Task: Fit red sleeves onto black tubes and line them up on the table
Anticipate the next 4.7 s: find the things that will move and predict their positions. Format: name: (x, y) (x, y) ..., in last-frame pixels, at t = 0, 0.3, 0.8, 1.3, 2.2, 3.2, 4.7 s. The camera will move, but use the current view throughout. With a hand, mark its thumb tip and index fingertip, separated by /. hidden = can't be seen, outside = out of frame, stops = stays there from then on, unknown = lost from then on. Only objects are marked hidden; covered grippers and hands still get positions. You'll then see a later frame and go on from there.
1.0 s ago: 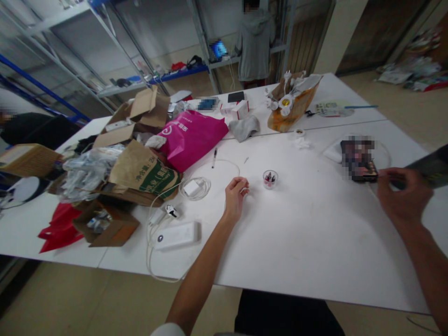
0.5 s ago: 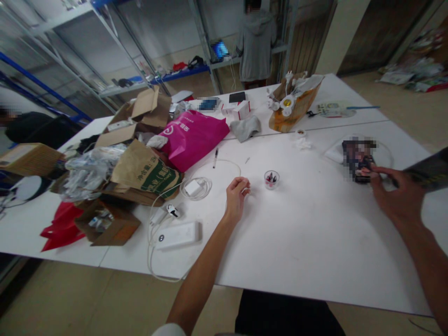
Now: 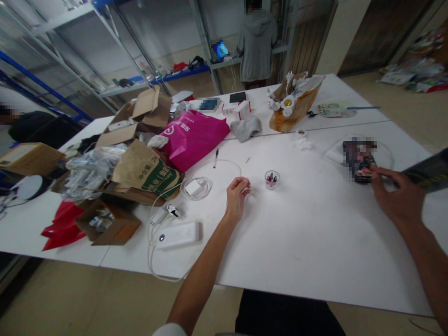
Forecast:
right hand: (373, 176)/(374, 170) (375, 177)/(375, 172) (375, 176)/(377, 174) (375, 179)/(379, 176) (375, 177)/(378, 176) (292, 151)/(291, 150) (278, 173)/(277, 174)

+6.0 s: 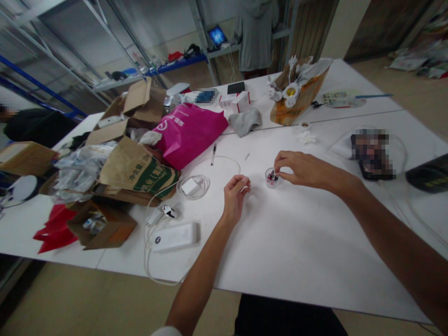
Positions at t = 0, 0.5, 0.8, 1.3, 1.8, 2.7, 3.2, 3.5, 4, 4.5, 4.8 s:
black clip sleeve: (276, 178) (277, 176) (285, 169) (278, 200) (279, 202) (277, 200) (278, 200) (279, 201) (275, 200) (248, 173) (248, 176)
small metal alligator clip: hidden hidden hidden (287, 195) (287, 200) (286, 198) (287, 198) (287, 198) (293, 190) (310, 179) (311, 181)
left hand: (248, 179)/(246, 182) (248, 180)/(246, 182) (248, 179)/(246, 183) (283, 209)/(280, 197) (281, 208)/(284, 206) (279, 206)/(279, 200) (278, 205)/(278, 203) (277, 202)/(277, 205) (275, 192)/(279, 199) (249, 177)/(249, 173) (251, 184)/(248, 172)
right hand: (278, 173)/(276, 176) (280, 171)/(278, 175) (294, 165)/(287, 166) (289, 194)/(290, 195) (287, 198)/(289, 200) (285, 202)/(285, 196) (285, 202)/(285, 199) (286, 202)/(285, 200) (294, 195)/(296, 190) (311, 181)/(309, 181) (312, 184)/(311, 184)

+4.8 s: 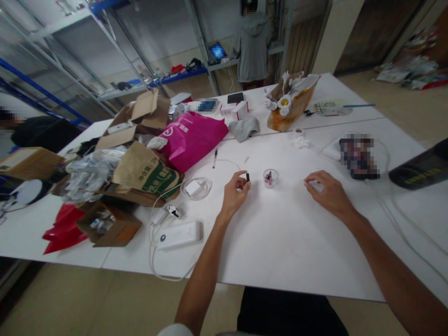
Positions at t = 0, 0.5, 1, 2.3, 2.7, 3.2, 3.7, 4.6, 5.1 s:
black clip sleeve: (248, 176) (249, 187) stops
left hand: (251, 183)/(248, 173) (250, 193)/(253, 183) (251, 193)/(253, 185) (243, 185)/(246, 184) (247, 184)/(248, 185) stops
right hand: (306, 183)/(305, 183) (306, 186)/(304, 184) (305, 184)/(305, 181) (285, 165)/(283, 164) (280, 173)/(279, 172) (274, 177)/(272, 178) (272, 178)/(270, 179) (272, 177)/(270, 179) (281, 168)/(279, 168)

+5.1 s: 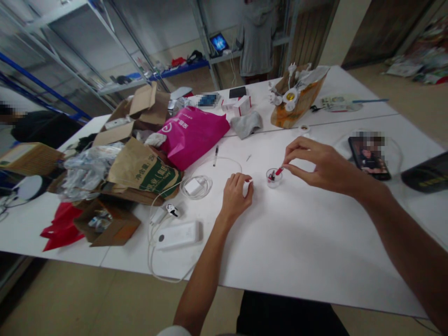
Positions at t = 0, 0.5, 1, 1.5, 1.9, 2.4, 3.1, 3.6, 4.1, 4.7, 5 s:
red clip sleeve: (279, 172) (280, 194) (283, 197) (281, 198) (278, 199) (278, 200) (279, 209) (281, 210) (270, 192) (253, 180) (253, 182)
small metal alligator clip: hidden (287, 190) (286, 194) (284, 197) (283, 199) (286, 200) (285, 202) (286, 202) (310, 180) (320, 179) (317, 182)
left hand: (251, 184)/(252, 182) (280, 201)/(279, 195) (281, 202)/(281, 198) (279, 202)/(278, 198) (280, 204)/(278, 201) (279, 204)/(279, 202) (284, 207)/(284, 198) (285, 208)/(282, 201) (272, 197)/(271, 186) (261, 190)/(255, 175) (260, 192)/(255, 177)
right hand: (286, 168)/(284, 169) (291, 190)/(290, 189) (292, 197)/(291, 197) (287, 201)/(287, 199) (284, 202)/(284, 198) (284, 203)/(283, 200) (288, 204)/(284, 201) (287, 203)/(285, 199) (309, 184)/(314, 178) (321, 180)/(319, 179) (317, 183)/(316, 184)

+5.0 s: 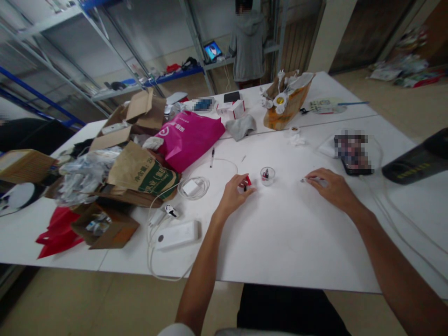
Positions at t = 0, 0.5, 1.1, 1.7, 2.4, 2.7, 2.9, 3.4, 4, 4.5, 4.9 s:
black clip sleeve: (245, 188) (235, 189) (241, 190) stops
red clip sleeve: (249, 181) (242, 185) (245, 186) (245, 189) stops
left hand: (255, 190)/(250, 176) (248, 193)/(245, 182) (250, 197)/(249, 183) (249, 200)/(249, 187) (249, 199)/(247, 187) stops

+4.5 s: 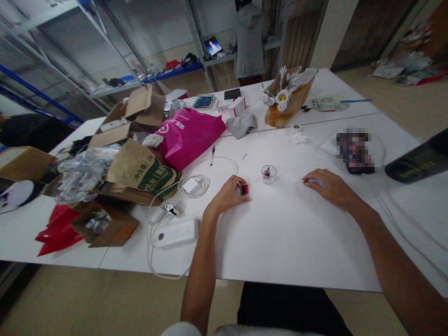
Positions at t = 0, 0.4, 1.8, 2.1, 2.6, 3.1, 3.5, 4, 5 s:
red-sleeved alligator clip: hidden hidden hidden hidden hidden (266, 171) (271, 161) (265, 169) (271, 193)
left hand: (250, 200)/(246, 186) (251, 199)/(247, 185) (223, 172)/(220, 173) (224, 171)/(222, 173) (224, 170)/(222, 173) (223, 169)/(222, 172) (224, 169)/(223, 172) (254, 181)/(250, 175) (277, 197)/(277, 194)
right hand: (305, 183)/(304, 183) (306, 183)/(307, 182) (271, 157)/(269, 158) (267, 165)/(265, 167) (267, 170)/(266, 173) (266, 170)/(266, 174) (276, 156)/(275, 157) (275, 165)/(274, 164) (278, 191)/(279, 196)

